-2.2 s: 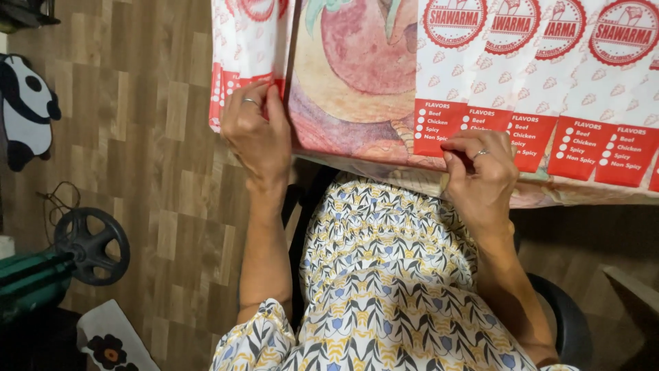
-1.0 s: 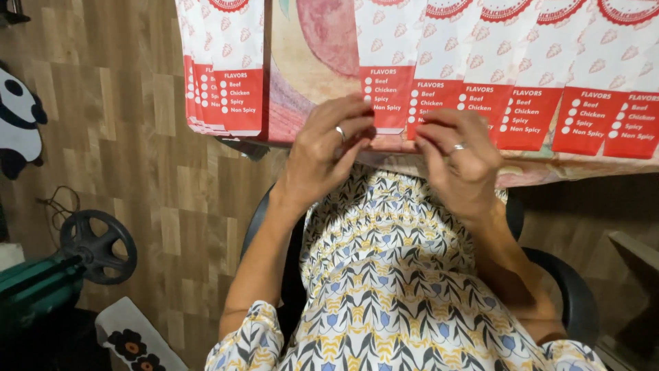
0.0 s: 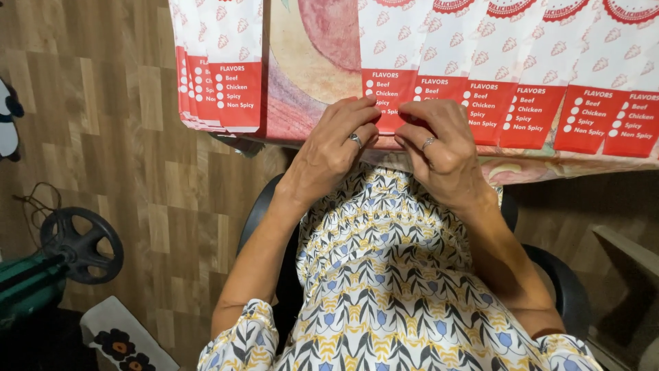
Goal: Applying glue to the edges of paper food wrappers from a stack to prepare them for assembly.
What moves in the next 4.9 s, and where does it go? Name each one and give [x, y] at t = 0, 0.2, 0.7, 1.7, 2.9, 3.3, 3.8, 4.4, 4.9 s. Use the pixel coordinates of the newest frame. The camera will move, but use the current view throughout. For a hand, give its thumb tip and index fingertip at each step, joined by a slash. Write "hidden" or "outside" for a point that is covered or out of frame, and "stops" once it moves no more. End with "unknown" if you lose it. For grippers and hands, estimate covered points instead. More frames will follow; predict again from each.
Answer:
red and white shawarma wrapper: [234, 31] [234, 31] [234, 31] [234, 31] [313, 16] [340, 29] [340, 28] [337, 30] [335, 34]
left hand: [378, 132]/[375, 125] [384, 140]/[376, 129] [381, 129]/[375, 128] [367, 129]/[376, 124] [328, 78]/[322, 79] [358, 82]/[347, 87] [338, 126]/[336, 108] [334, 121]/[330, 117] [329, 128]/[326, 123]
right hand: [394, 132]/[398, 134] [394, 132]/[399, 136] [397, 126]/[404, 131] [382, 129]/[399, 126] [394, 131]/[400, 129] [393, 131]/[398, 129] [372, 122]/[375, 123] stops

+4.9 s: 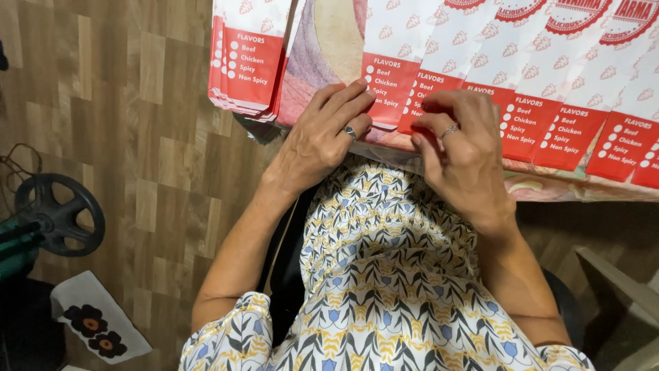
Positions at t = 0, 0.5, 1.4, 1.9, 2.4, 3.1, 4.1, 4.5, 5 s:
red and white shawarma wrapper: [258, 12] [258, 12] [258, 12] [258, 12] [254, 3] [346, 14] [329, 23] stops
left hand: [374, 125]/[370, 119] [373, 128]/[364, 122] [369, 115]/[367, 113] [295, 71]/[261, 53] [242, 64]/[246, 70] [335, 81]/[335, 93] [319, 119]/[321, 103] [317, 111]/[317, 105] [312, 108]/[312, 101]
right hand: [411, 127]/[421, 126] [384, 125]/[388, 129] [382, 122]/[391, 121] [392, 126]/[390, 122] [390, 128]/[388, 122] [387, 130]/[386, 126] [364, 115]/[363, 118] [357, 116]/[365, 115] [366, 118]/[379, 120]

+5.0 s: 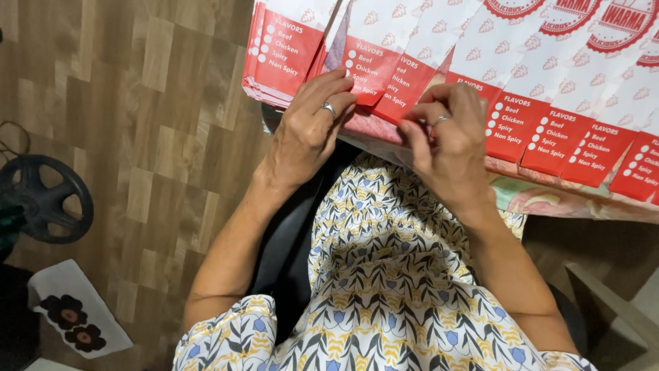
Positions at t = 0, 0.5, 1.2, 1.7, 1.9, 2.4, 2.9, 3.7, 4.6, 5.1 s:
red and white shawarma wrapper: [431, 31] [437, 32] [445, 19] stops
red and white shawarma wrapper: [382, 19] [383, 20] [382, 18] [382, 20] [382, 20] [381, 20] [382, 20] outside stops
left hand: [351, 103]/[353, 96] [351, 105]/[353, 97] [349, 106]/[348, 103] [347, 103]/[347, 102] [347, 97]/[346, 102] [348, 92]/[348, 89] [324, 100]/[350, 86] [345, 104]/[365, 77] outside outside
right hand: [403, 118]/[416, 120] [411, 125]/[424, 128] [357, 114]/[371, 108] [367, 107]/[379, 110] [370, 105]/[381, 110] [371, 106]/[383, 111] [379, 110]/[379, 110] [368, 111]/[380, 103] outside outside

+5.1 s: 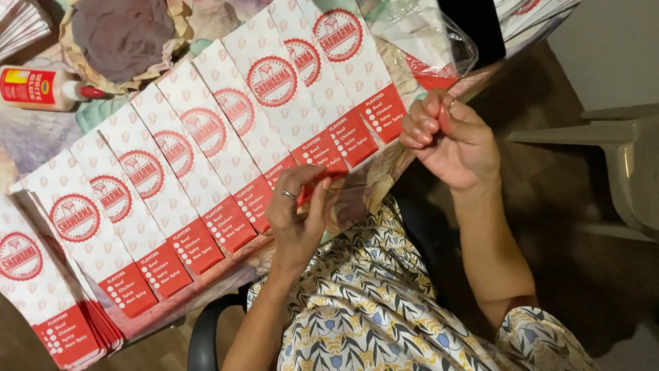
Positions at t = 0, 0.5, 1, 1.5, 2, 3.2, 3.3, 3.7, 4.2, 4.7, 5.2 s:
white glue bottle with red label: [41, 89] [41, 89] [41, 89] [47, 98] [73, 82] [472, 104] [462, 108] [469, 103] [481, 98] [461, 105] [460, 105]
left hand: [325, 178]/[321, 167] [302, 194]/[299, 187] [265, 211]/[263, 204] [233, 252]/[230, 264] [234, 258]/[227, 268] [413, 128]/[397, 112] [415, 132]/[398, 114] [400, 136]/[395, 112] [402, 126]/[396, 114] [388, 120]/[394, 112] [404, 126]/[396, 113]
right hand: [441, 110]/[433, 112] [368, 140]/[371, 118] [288, 95]/[286, 97] [69, 64]/[78, 76] [76, 85]/[82, 87] [463, 114]/[492, 99] [450, 120]/[477, 102] [456, 112]/[485, 98] [474, 107]/[503, 96] [450, 112]/[477, 99] [450, 112]/[476, 97]

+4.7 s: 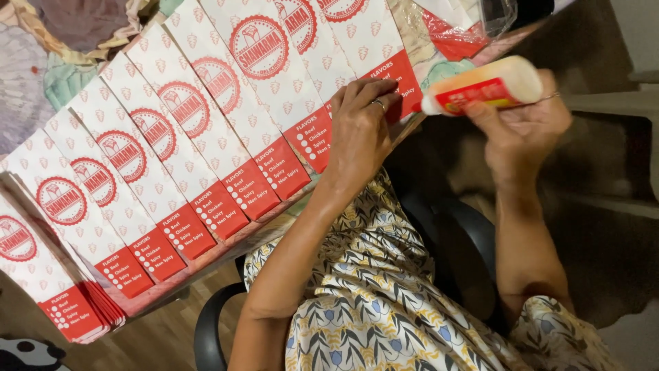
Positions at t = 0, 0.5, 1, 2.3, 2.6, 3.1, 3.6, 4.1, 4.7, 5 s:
white glue bottle with red label: [480, 90] [479, 92] [480, 100] [406, 130] [451, 115] [376, 146] [383, 145] [356, 160] [377, 147] [386, 150]
left hand: [391, 104]/[399, 94] [410, 111]/[401, 95] [364, 128]/[364, 126] [350, 133]/[359, 120] [360, 147]/[346, 118] [332, 175]/[321, 154] [329, 165]/[321, 158] [324, 156]/[321, 160] [309, 166]/[320, 162] [278, 171]/[277, 175]
right hand: [467, 96]/[502, 80] [467, 96]/[500, 78] [479, 100]/[505, 82] [405, 129]/[431, 110] [455, 107]/[483, 93] [388, 139]/[411, 110] [396, 141]/[423, 113] [371, 152]/[395, 125] [388, 133]/[413, 116] [409, 133]/[435, 101]

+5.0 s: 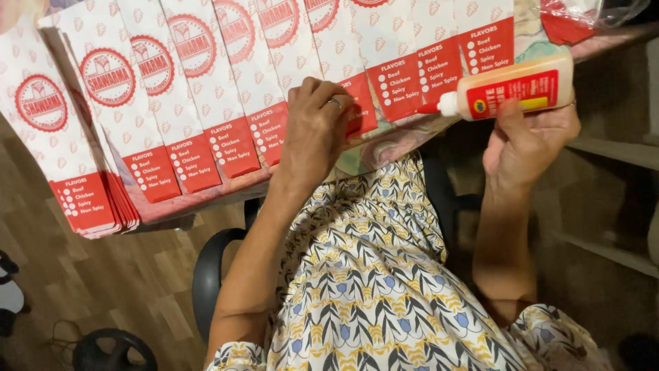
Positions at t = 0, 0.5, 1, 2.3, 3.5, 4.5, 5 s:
white glue bottle with red label: [508, 90] [413, 110] [441, 105] [364, 120] [362, 123] [326, 130] [332, 126]
left hand: [356, 104]/[353, 108] [354, 148]/[346, 128] [355, 132]/[346, 127] [314, 152]/[309, 135] [307, 138]/[309, 139] [281, 170]/[273, 153] [283, 164]/[273, 152]
right hand: [503, 96]/[539, 70] [406, 124]/[435, 97] [431, 112]/[464, 84] [352, 133]/[367, 111] [349, 135]/[368, 113] [320, 146]/[336, 119] [327, 143]/[346, 114]

